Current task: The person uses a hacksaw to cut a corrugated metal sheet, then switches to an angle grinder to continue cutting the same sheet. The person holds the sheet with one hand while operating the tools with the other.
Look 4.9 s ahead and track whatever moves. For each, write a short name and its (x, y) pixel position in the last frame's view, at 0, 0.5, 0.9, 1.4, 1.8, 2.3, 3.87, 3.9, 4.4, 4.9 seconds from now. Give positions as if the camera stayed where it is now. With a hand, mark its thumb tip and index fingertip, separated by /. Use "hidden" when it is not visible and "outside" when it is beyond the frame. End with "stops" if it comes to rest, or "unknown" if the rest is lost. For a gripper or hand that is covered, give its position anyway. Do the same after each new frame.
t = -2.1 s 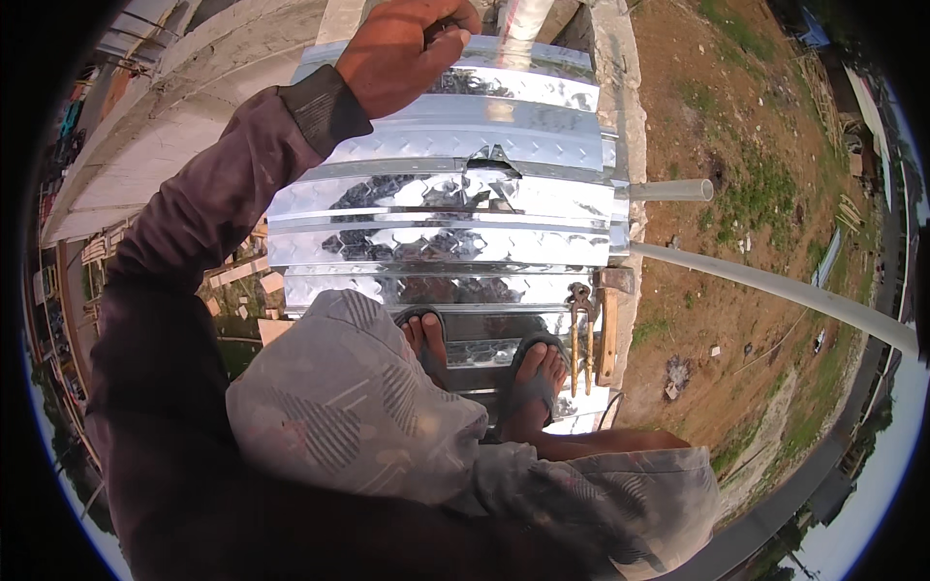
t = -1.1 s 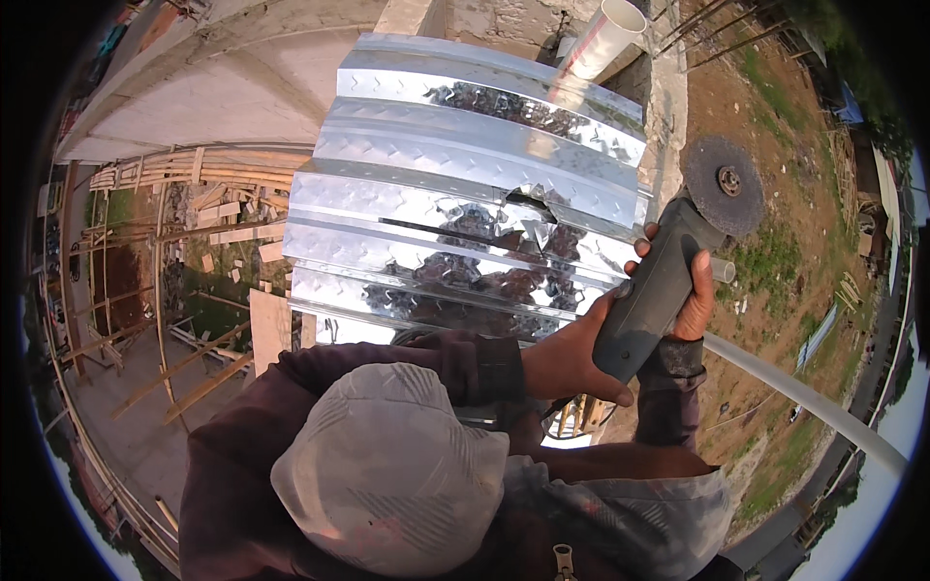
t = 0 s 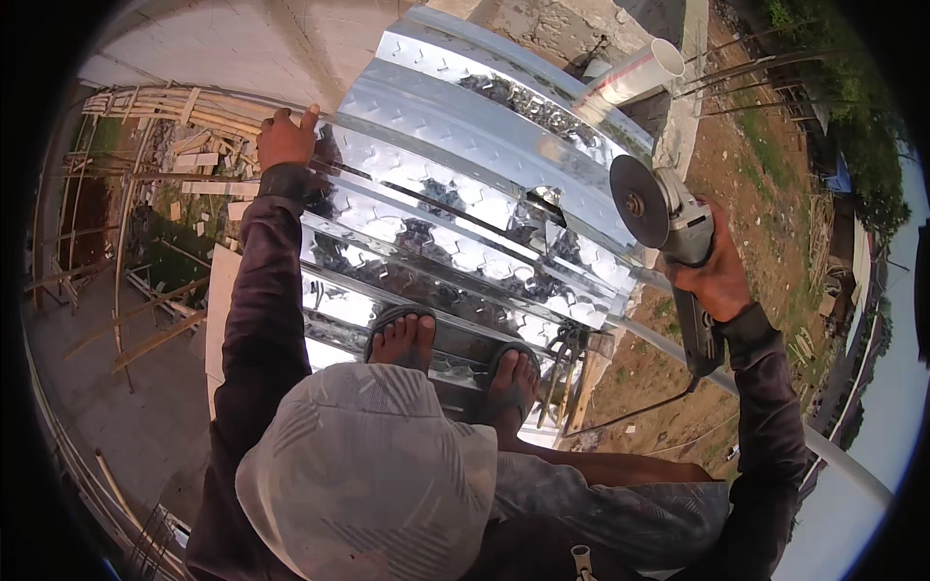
grey angle grinder: (686, 247) (628, 259) (622, 258) (622, 256) (620, 255) (619, 252) (616, 256) (619, 257) (646, 241) (630, 274)
left hand: (315, 107)/(285, 113) (339, 108)/(325, 132) (340, 108)/(326, 132) (342, 111)/(329, 133) (341, 111)/(328, 133) (341, 112)/(329, 133) (342, 117)/(330, 138) (340, 116)/(328, 137) (329, 112)/(317, 131) (328, 111)/(316, 132)
right hand: (672, 267)/(690, 197) (617, 285)/(628, 221) (613, 286)/(623, 225) (616, 286)/(624, 223) (614, 284)/(622, 222) (614, 282)/(621, 217) (616, 287)/(621, 228) (617, 288)/(622, 228) (634, 264)/(649, 206) (616, 299)/(633, 244)

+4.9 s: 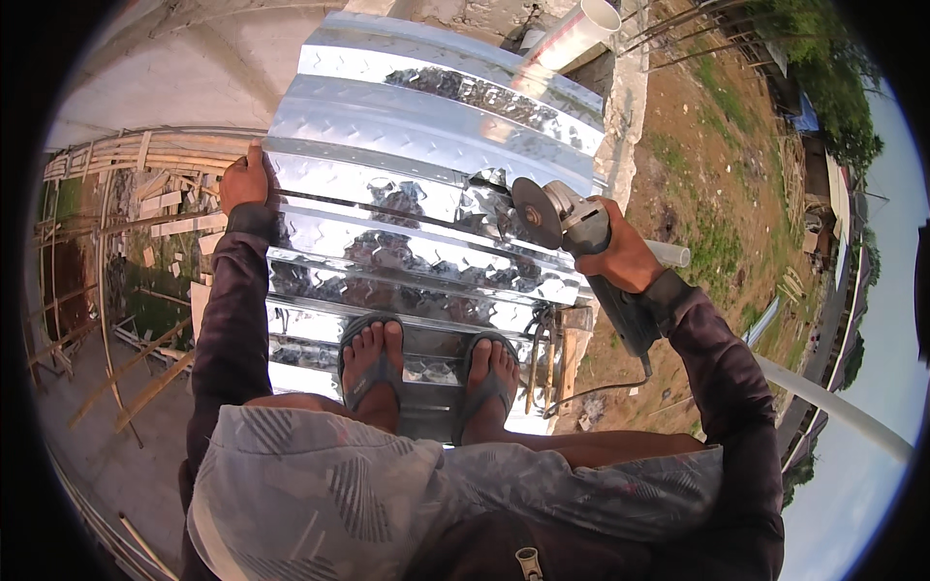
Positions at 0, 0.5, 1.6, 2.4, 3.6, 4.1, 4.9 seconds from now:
grey angle grinder: (589, 235) (577, 264) (561, 247) (561, 240) (578, 233) (566, 227) (562, 224)
left hand: (254, 142)/(250, 165) (246, 145)/(243, 166) (248, 147)/(247, 170) (253, 149)/(251, 174) (237, 136)/(237, 156) (249, 146)/(232, 140) (587, 269)/(576, 274)
right hand: (578, 263)/(586, 203) (563, 265)/(583, 238) (548, 261)/(568, 227) (549, 254)/(567, 223) (568, 253)/(584, 210) (558, 242)/(568, 209) (553, 228)/(555, 208)

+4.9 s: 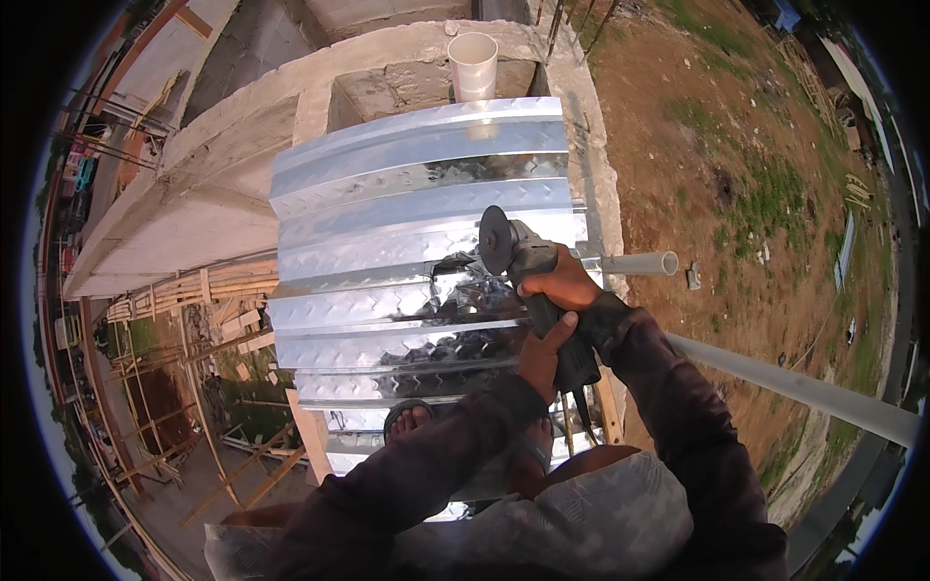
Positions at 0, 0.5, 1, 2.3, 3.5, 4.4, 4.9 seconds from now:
grey angle grinder: (536, 276) (531, 273) (531, 275) (532, 270) (565, 302) (518, 352) (521, 347)
left hand: (570, 315)/(574, 316) (570, 319)/(572, 318) (570, 318)/(574, 318) (574, 305)/(582, 309) (586, 371)/(557, 348) (542, 415)/(529, 394) (546, 409)/(535, 388)
right hand: (524, 285)/(530, 259) (520, 289)/(518, 271) (521, 292)/(517, 272) (523, 285)/(520, 273) (551, 309)/(568, 279) (505, 362)/(537, 329) (508, 357)/(537, 322)

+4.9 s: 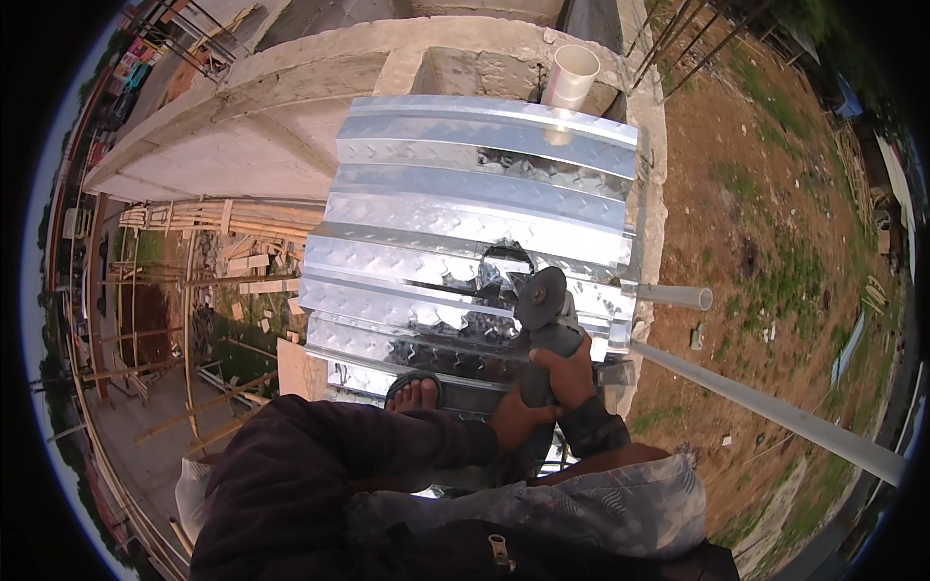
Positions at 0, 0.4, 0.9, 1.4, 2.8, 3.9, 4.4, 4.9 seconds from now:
grey angle grinder: (546, 347) (547, 345) (549, 344) (549, 341) (602, 313) (557, 315) stops
left hand: (557, 411)/(549, 390) (559, 410)/(552, 390) (561, 409)/(552, 388) (564, 409)/(553, 388) (633, 386)/(614, 354) (630, 367)/(647, 354) (629, 370)/(644, 349) (624, 363)/(643, 350)
right hand: (534, 352)/(566, 328) (535, 352)/(566, 329) (537, 351)/(565, 329) (536, 350)/(565, 327) (590, 327)/(613, 272) (572, 346)/(563, 279) (563, 344)/(560, 275) (555, 344)/(561, 272)

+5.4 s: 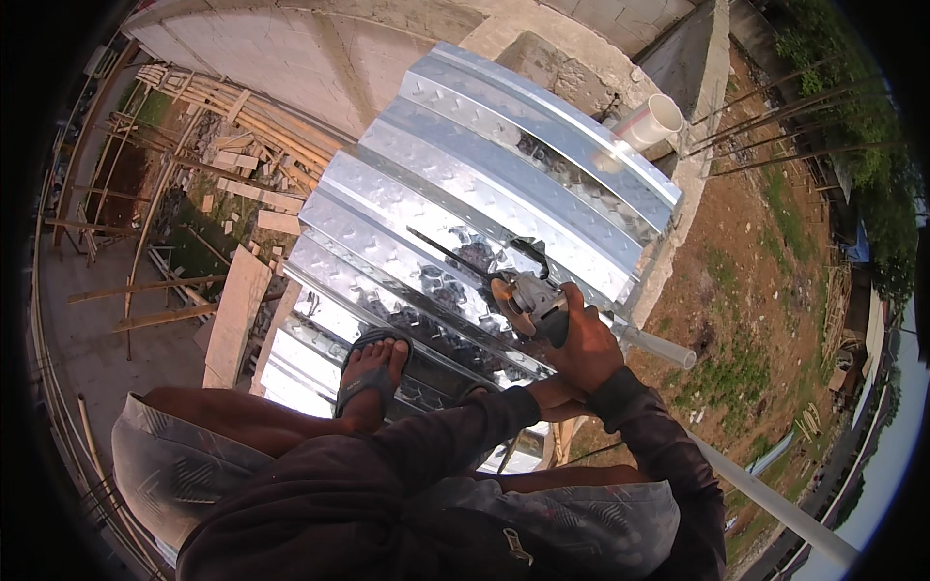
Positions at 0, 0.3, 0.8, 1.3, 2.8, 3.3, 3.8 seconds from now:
grey angle grinder: (546, 320) (552, 321) (596, 322) (545, 320) (540, 307) stops
right hand: (542, 349)/(569, 287) (549, 352)/(573, 289) (578, 344)/(610, 286) (541, 344)/(563, 285) (542, 339)/(561, 275) (541, 341)/(561, 275) unknown

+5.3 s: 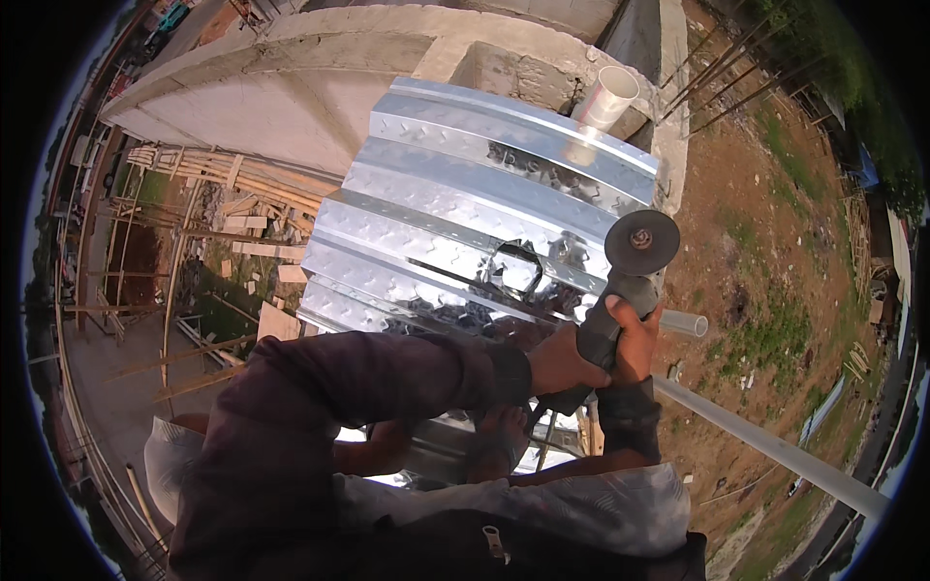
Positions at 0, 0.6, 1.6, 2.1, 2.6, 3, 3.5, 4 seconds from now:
grey angle grinder: (618, 305) (519, 169) (451, 308) (504, 326) (501, 332) (496, 327) (480, 312) (455, 297)
left hand: (602, 375)/(593, 341) (527, 253)/(534, 224) (407, 390)/(440, 363) (471, 399)/(469, 346) (469, 403)/(464, 349) (456, 397)/(455, 349) (434, 390)/(462, 359) (407, 373)/(443, 358)
right hand: (619, 292)/(633, 275) (500, 139)/(569, 118) (418, 321)/(441, 312) (495, 320)/(503, 311) (498, 330)/(509, 330) (486, 328)/(505, 327) (458, 314)/(465, 307) (427, 310)/(470, 308)

